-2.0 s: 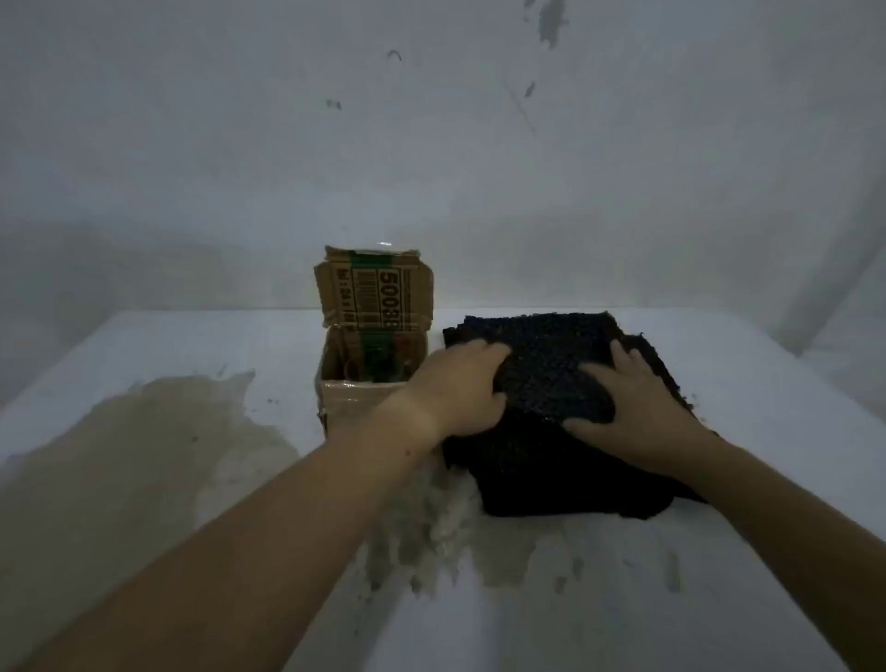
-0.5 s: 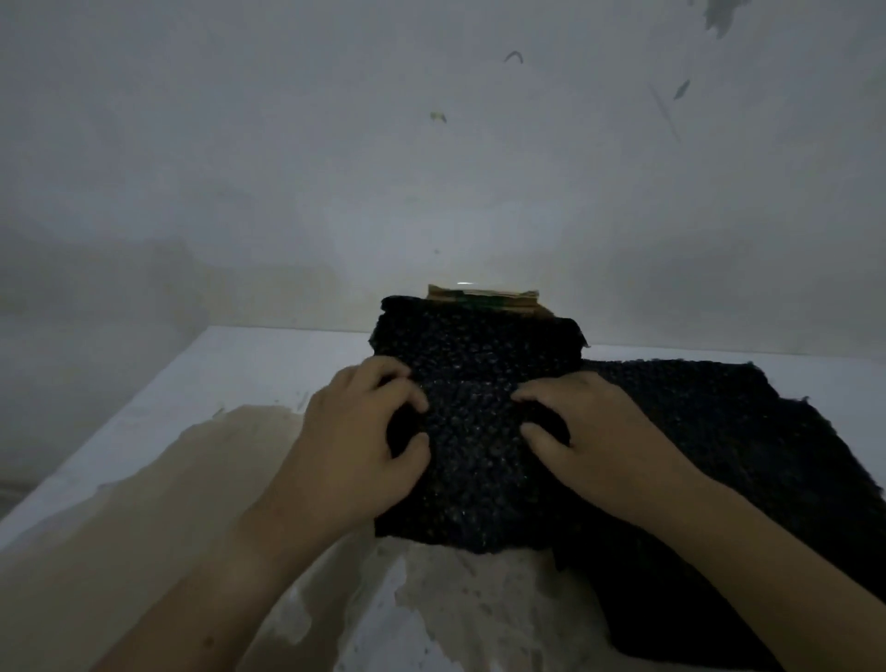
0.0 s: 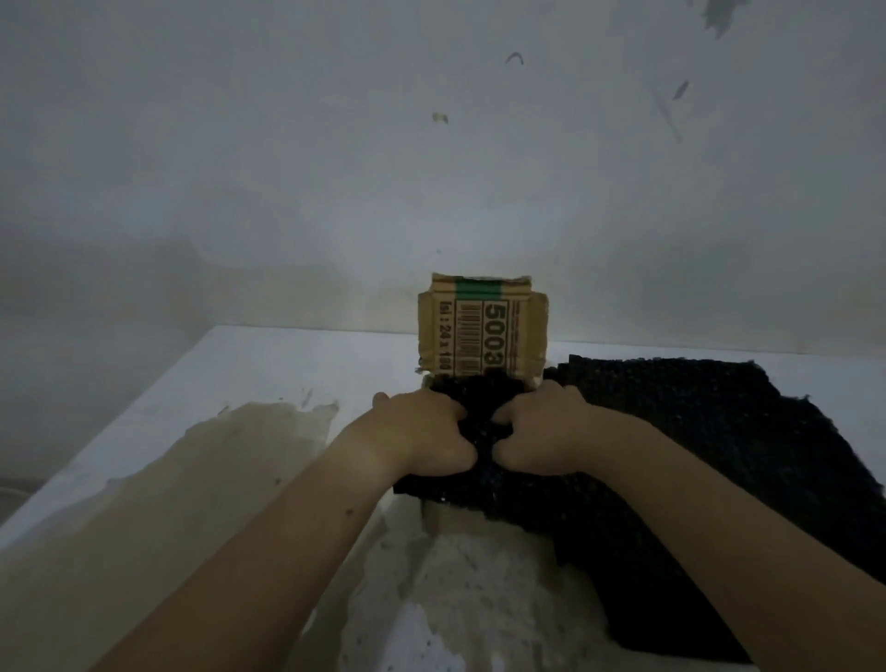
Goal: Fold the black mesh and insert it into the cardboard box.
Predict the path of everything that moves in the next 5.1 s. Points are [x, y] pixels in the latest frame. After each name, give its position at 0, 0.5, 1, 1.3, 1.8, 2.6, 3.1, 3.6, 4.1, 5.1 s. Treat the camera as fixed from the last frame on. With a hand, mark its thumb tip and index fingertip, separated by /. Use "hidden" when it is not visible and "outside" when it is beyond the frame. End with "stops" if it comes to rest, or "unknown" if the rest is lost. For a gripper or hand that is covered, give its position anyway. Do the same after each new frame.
left hand: [467, 446]/[468, 436] [459, 417]/[460, 399] [432, 453]/[469, 404] [452, 444]/[463, 427] [460, 444]/[460, 420] [459, 453]/[462, 430] [472, 448]/[463, 418] [448, 489]/[444, 435] [472, 483]/[429, 475] [434, 449]/[463, 418]
right hand: [493, 446]/[483, 408] [501, 452]/[479, 408] [494, 445]/[484, 400] [505, 436]/[488, 393] [497, 450]/[489, 419] [508, 513]/[512, 474] [516, 467]/[497, 452] [502, 490]/[490, 467] [492, 496]/[495, 470] [505, 461]/[479, 401]

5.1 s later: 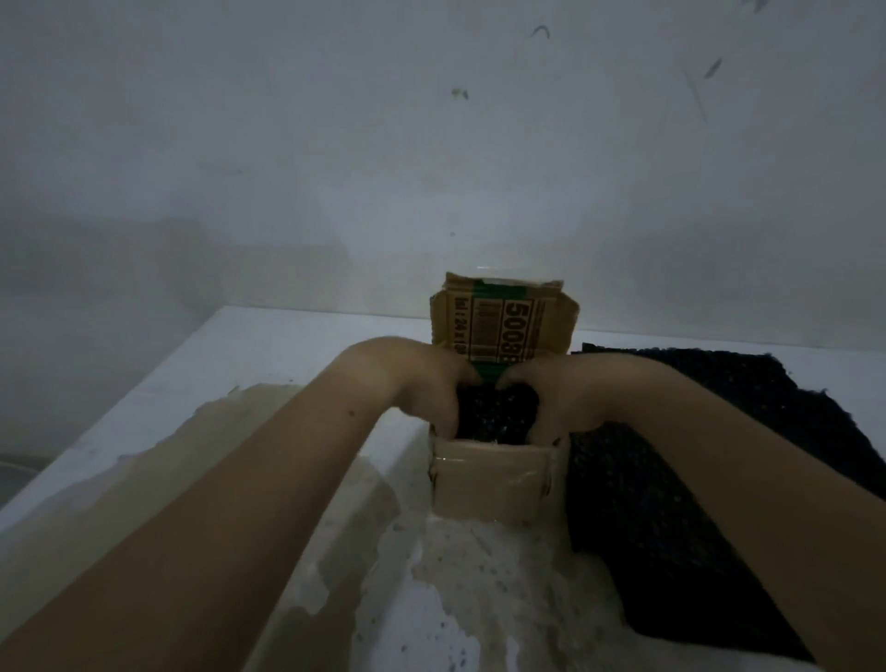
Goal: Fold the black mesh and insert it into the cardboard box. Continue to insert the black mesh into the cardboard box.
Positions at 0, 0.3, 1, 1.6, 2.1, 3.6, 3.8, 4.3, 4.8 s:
small black mesh sheet: [496, 413] [503, 413] [497, 413] [501, 413] [463, 410] [463, 410] hidden hidden hidden
black mesh sheet: [720, 391] [720, 391] [720, 391] [720, 391] [720, 391] [735, 491] [619, 435] [470, 427] [493, 416]
left hand: [451, 432]/[478, 402] [460, 435]/[473, 410] [477, 485]/[459, 422] [496, 480]/[463, 430] [614, 505]/[594, 480] [712, 456]/[830, 464] [538, 399]/[642, 449] [394, 454]/[410, 393] [509, 438]/[473, 397]
right hand: [522, 447]/[494, 386] [507, 448]/[487, 389] [535, 489]/[547, 461] [533, 472]/[547, 450] [649, 511]/[640, 446] [720, 579]/[732, 544] [638, 551]/[665, 536] [528, 488]/[571, 494] [503, 444]/[508, 401]

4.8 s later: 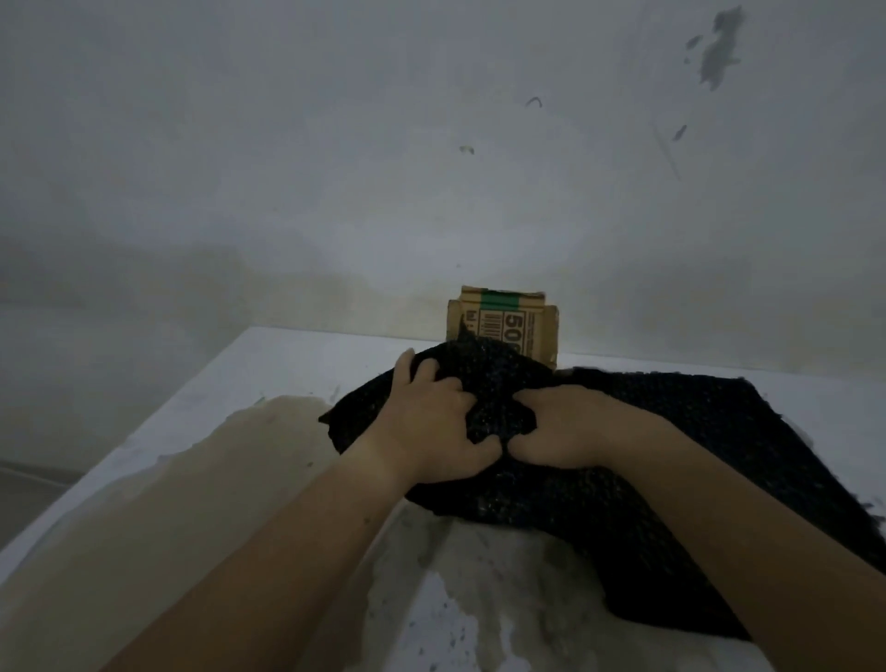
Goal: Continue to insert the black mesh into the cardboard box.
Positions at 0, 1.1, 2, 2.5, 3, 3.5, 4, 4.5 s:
black mesh sheet: [491, 423] [501, 443] [520, 437] [503, 431] [501, 420] [508, 430] [490, 426] [488, 427]
left hand: [504, 437]/[474, 407] [493, 437]/[488, 420] [501, 433]/[486, 406] [497, 432]/[483, 430] [494, 430]/[472, 388] [501, 429]/[473, 429] [482, 466]/[472, 437] [459, 460]/[464, 439]
right hand: [499, 445]/[505, 412] [508, 437]/[507, 426] [541, 480]/[536, 401] [547, 486]/[519, 416] [553, 468]/[534, 408] [557, 468]/[512, 412] [549, 485]/[545, 464] [533, 489]/[522, 457]

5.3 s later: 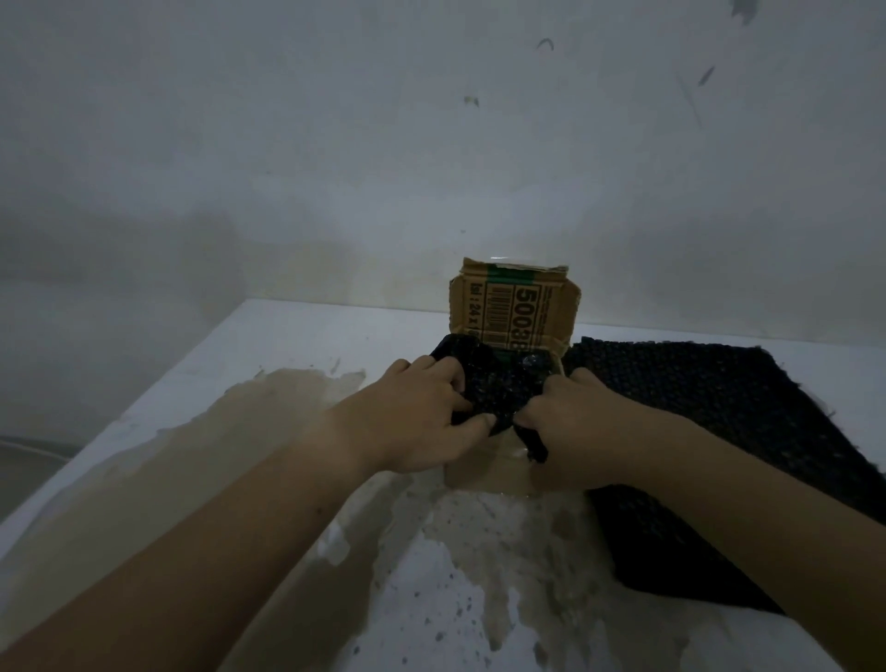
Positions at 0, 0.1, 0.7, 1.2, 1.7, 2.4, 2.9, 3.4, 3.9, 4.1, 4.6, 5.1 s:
black mesh sheet: [496, 384] [498, 384] [495, 384] [497, 385] [489, 380] [498, 382] [486, 384] [511, 388] [514, 387] [520, 392] [520, 390] [504, 388]
left hand: [493, 414]/[469, 427] [489, 413]/[467, 428] [474, 403]/[459, 422] [487, 409]/[471, 427] [479, 406]/[468, 421] [511, 399]/[483, 408] [460, 380]/[466, 357] [467, 391]/[486, 367] [485, 402]/[480, 393] [482, 403]/[483, 392] [481, 402]/[480, 397] [446, 409]/[463, 403]
right hand: [517, 463]/[525, 439] [526, 453]/[538, 442] [519, 399]/[524, 396] [527, 395]/[534, 371] [508, 400]/[512, 355] [508, 397]/[484, 380] [509, 404]/[501, 375] [535, 437]/[537, 407] [536, 440]/[531, 398] [534, 459]/[518, 361] [530, 455]/[515, 354] [533, 432]/[544, 445]

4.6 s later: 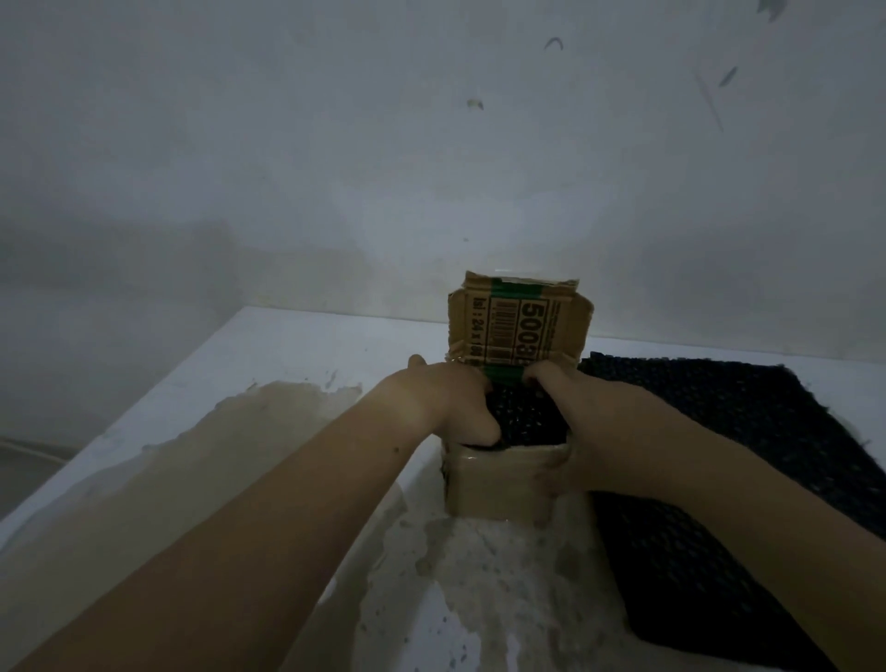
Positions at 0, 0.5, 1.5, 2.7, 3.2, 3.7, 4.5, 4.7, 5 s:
black mesh sheet: [523, 414] [504, 413] [499, 403] [511, 410] stops
left hand: [480, 427]/[479, 420] [440, 438]/[460, 429] [441, 454]/[456, 413] [464, 422]/[483, 381] [462, 418]/[471, 399] [483, 408]/[486, 399] [474, 494]/[475, 478] [471, 486]/[474, 461] [656, 522]/[664, 510]
right hand: [533, 488]/[518, 376] [537, 463]/[548, 477] [506, 456]/[493, 450] [554, 438]/[543, 387] [534, 448]/[515, 389] [549, 453]/[546, 431] [554, 479]/[541, 491] [557, 456]/[531, 447] [705, 560]/[684, 475]

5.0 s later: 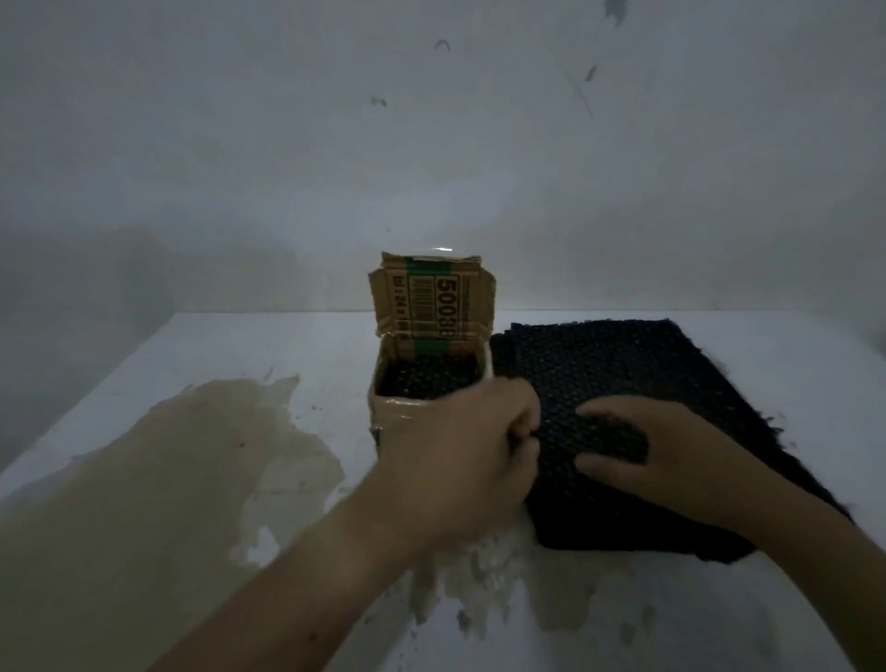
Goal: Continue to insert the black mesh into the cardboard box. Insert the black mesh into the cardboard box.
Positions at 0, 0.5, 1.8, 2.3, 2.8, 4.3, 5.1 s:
large black mesh sheet: [637, 395] [655, 426] [408, 426] [432, 430] stops
left hand: [531, 438]/[535, 427] [583, 474]/[552, 456] [286, 440]/[263, 435] [416, 379]/[423, 347] [428, 383]/[412, 385] [407, 385]/[413, 368] [420, 368]/[400, 376]
right hand: [579, 468]/[571, 409] [630, 518]/[628, 518] [433, 398]/[437, 339] [446, 378]/[451, 348] [443, 388]/[448, 356] [452, 379]/[468, 365] [457, 456]/[491, 421]

